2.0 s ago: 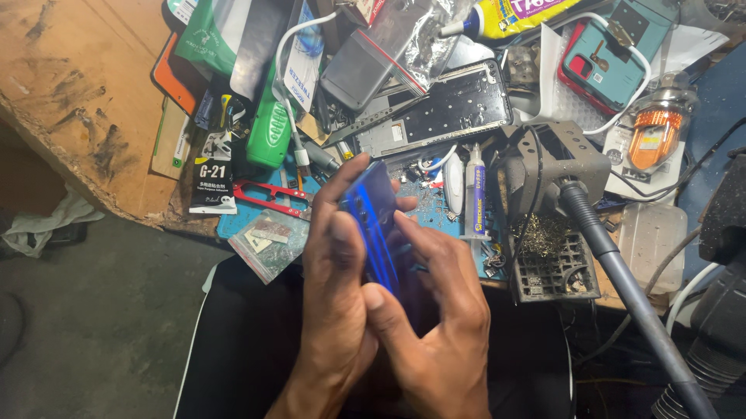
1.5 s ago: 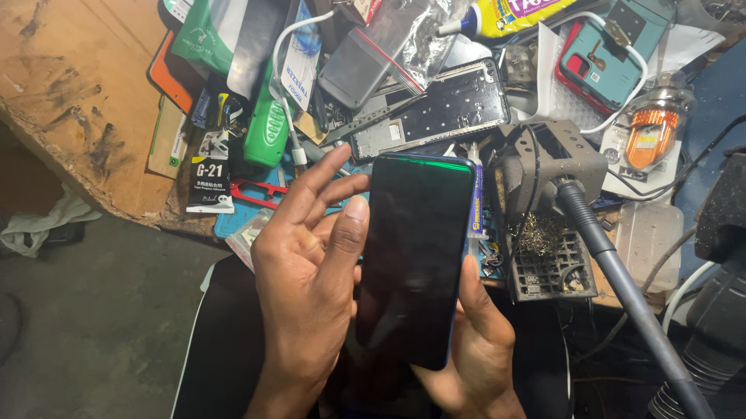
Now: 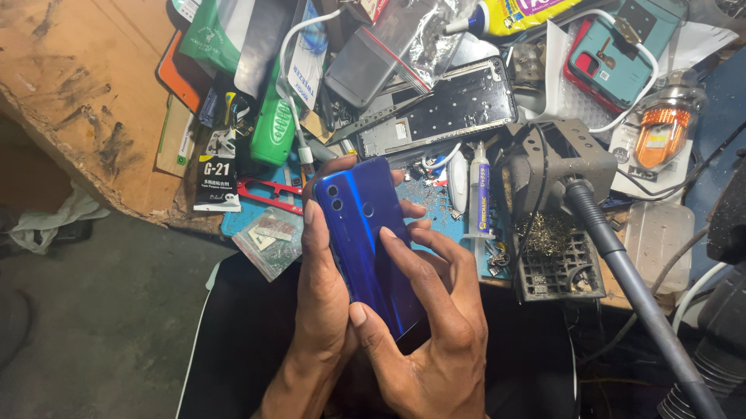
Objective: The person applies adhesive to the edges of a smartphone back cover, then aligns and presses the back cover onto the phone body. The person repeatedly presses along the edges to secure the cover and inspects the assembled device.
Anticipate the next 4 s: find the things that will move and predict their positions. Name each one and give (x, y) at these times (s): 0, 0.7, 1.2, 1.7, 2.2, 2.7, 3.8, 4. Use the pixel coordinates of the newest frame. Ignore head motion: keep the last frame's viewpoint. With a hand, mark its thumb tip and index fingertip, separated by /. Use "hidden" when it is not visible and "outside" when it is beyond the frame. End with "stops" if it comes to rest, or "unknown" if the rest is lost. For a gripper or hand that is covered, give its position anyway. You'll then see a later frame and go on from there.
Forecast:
blue smartphone: (375, 247) (364, 244) (368, 226) (354, 220) (350, 226) (369, 223) (370, 237) (378, 252)
left hand: (299, 203)/(351, 161) (287, 194)/(351, 158) (282, 163)/(350, 122) (265, 155)/(333, 116) (255, 162)/(321, 135) (291, 161)/(319, 125) (325, 188)/(325, 157) (351, 200)/(347, 168)
right hand: (352, 311)/(385, 238) (343, 316)/(372, 241) (438, 277)/(449, 228) (420, 280)/(391, 263) (439, 273)/(395, 256) (431, 281)/(422, 253) (428, 277)/(427, 266) (418, 292)/(413, 263)

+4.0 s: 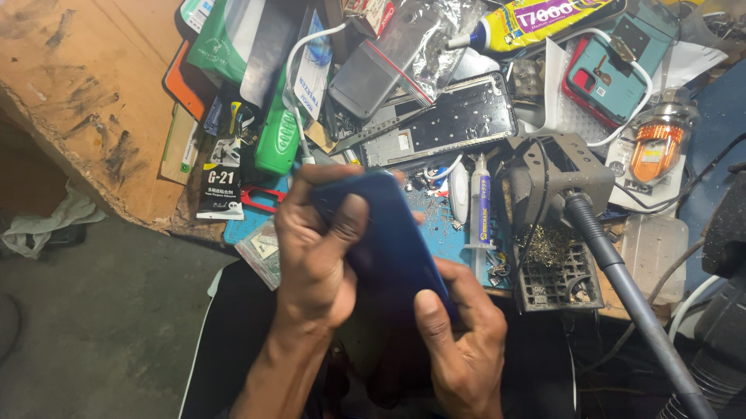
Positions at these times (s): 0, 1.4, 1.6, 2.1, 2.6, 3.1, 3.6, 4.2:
blue smartphone: (385, 258) (394, 267) (396, 270) (398, 270) (400, 269) (399, 266) (397, 262) (400, 258)
left hand: (361, 208)/(356, 177) (393, 200)/(393, 193) (395, 204)/(395, 196) (398, 204)/(398, 201) (404, 202)/(399, 200) (404, 201)/(395, 203) (403, 197)/(396, 200) (404, 195)/(395, 198)
right hand: (424, 298)/(417, 269) (417, 217)/(421, 172) (414, 214)/(414, 184) (413, 208)/(418, 187) (421, 209)/(424, 186) (419, 205)/(424, 183) stops

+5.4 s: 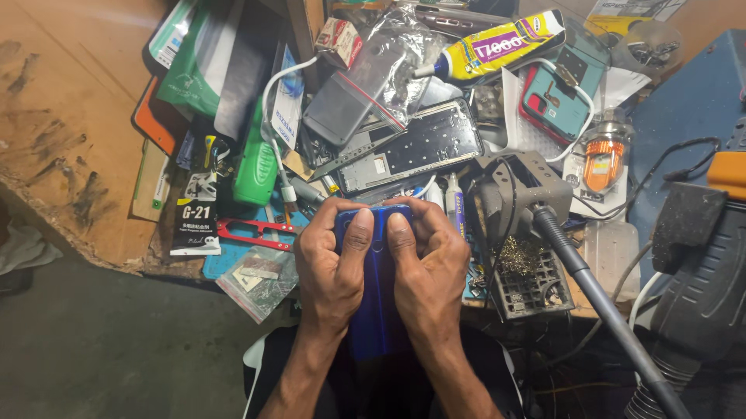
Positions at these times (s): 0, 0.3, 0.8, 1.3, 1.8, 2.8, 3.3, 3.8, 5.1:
blue smartphone: (379, 282) (380, 286) (380, 289) (375, 289) (375, 253) (365, 257) (363, 257) (365, 262) (341, 234)
left hand: (367, 211)/(371, 219) (367, 216)/(370, 225) (366, 218)/(371, 230) (365, 214)/(369, 226) (367, 175)/(373, 186) (220, 149)/(272, 141) (352, 200)/(351, 196) (354, 202)/(353, 206) (301, 169)/(312, 172)
right hand: (391, 215)/(388, 201) (394, 215)/(385, 213) (397, 216)/(385, 217) (393, 219)/(381, 206) (392, 191)/(386, 171) (388, 189)/(370, 183) (383, 197)/(371, 188) (383, 204)/(369, 198) (366, 216)/(348, 219)

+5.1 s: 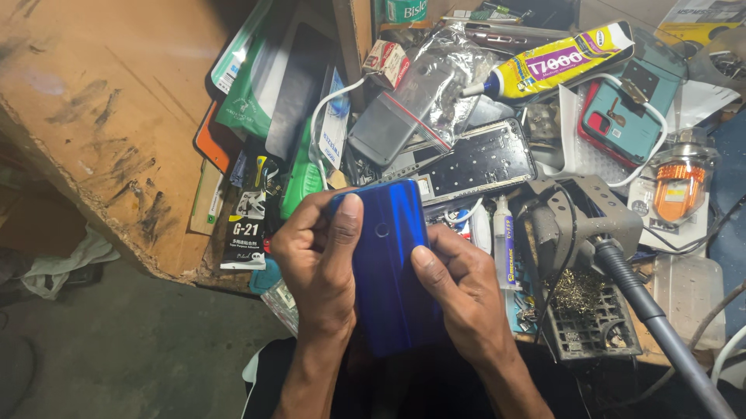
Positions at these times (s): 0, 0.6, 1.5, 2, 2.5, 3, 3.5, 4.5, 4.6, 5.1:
blue smartphone: (389, 268) (390, 251) (394, 256) (396, 244) (398, 226) (376, 216) (382, 215) (441, 199) stops
left hand: (352, 200)/(362, 203) (367, 210)/(376, 217) (370, 220)/(387, 226) (376, 212)/(395, 211) (378, 220)/(393, 204) (361, 208)/(371, 190) (373, 213)/(391, 217) (341, 221)/(334, 153) (369, 240)/(330, 150) (388, 242)/(331, 149)
right hand: (416, 249)/(397, 250) (428, 250)/(401, 237) (423, 259)/(393, 235) (428, 241)/(401, 222) (426, 247)/(405, 232) (422, 256)/(409, 245) (447, 248)/(415, 235) (472, 240)/(446, 229) stops

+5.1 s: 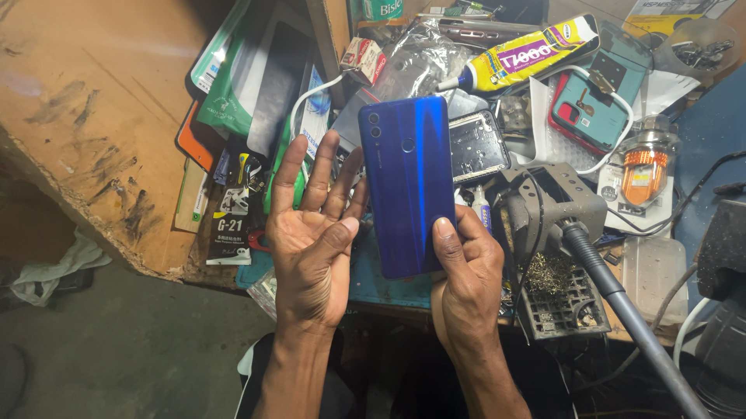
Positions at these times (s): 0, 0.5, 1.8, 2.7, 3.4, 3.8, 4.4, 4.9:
blue smartphone: (410, 186) (409, 187) (349, 213) (374, 222) (384, 254) (408, 273) (409, 284) (413, 285)
left hand: (361, 225)/(305, 137) (361, 221)/(304, 135) (301, 198)/(304, 181) (296, 183)/(307, 186) (417, 230)/(408, 207) (414, 221)/(401, 214) (399, 209)/(399, 224) (395, 212)/(401, 221)
right hand: (441, 223)/(419, 218) (441, 223)/(417, 217) (418, 243)/(397, 229) (433, 229)/(408, 226) (424, 243)/(411, 238) (461, 230)/(425, 216) (443, 236)/(405, 230) (442, 234)/(405, 226)

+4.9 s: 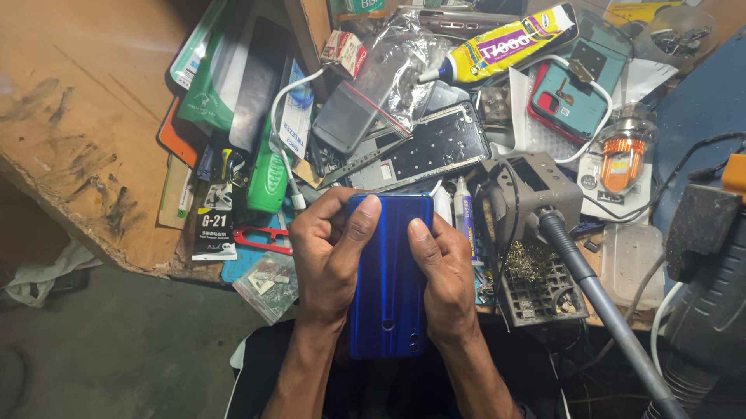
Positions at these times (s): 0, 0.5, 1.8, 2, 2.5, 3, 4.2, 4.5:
blue smartphone: (390, 275) (384, 269) (364, 259) (370, 255) (351, 249) (354, 241) (329, 224) (329, 223)
left hand: (372, 205)/(379, 213) (370, 201)/(373, 200) (334, 183)/(348, 205) (331, 179)/(348, 215) (227, 192)/(277, 147) (336, 190)/(337, 155) (273, 178)/(303, 165) (283, 174)/(290, 158)
right hand: (417, 224)/(384, 218) (401, 226)/(377, 209) (397, 233)/(365, 226) (400, 218)/(380, 244) (380, 242)/(364, 240) (384, 232)/(370, 221) (383, 236)/(356, 241) (383, 235)/(363, 245)

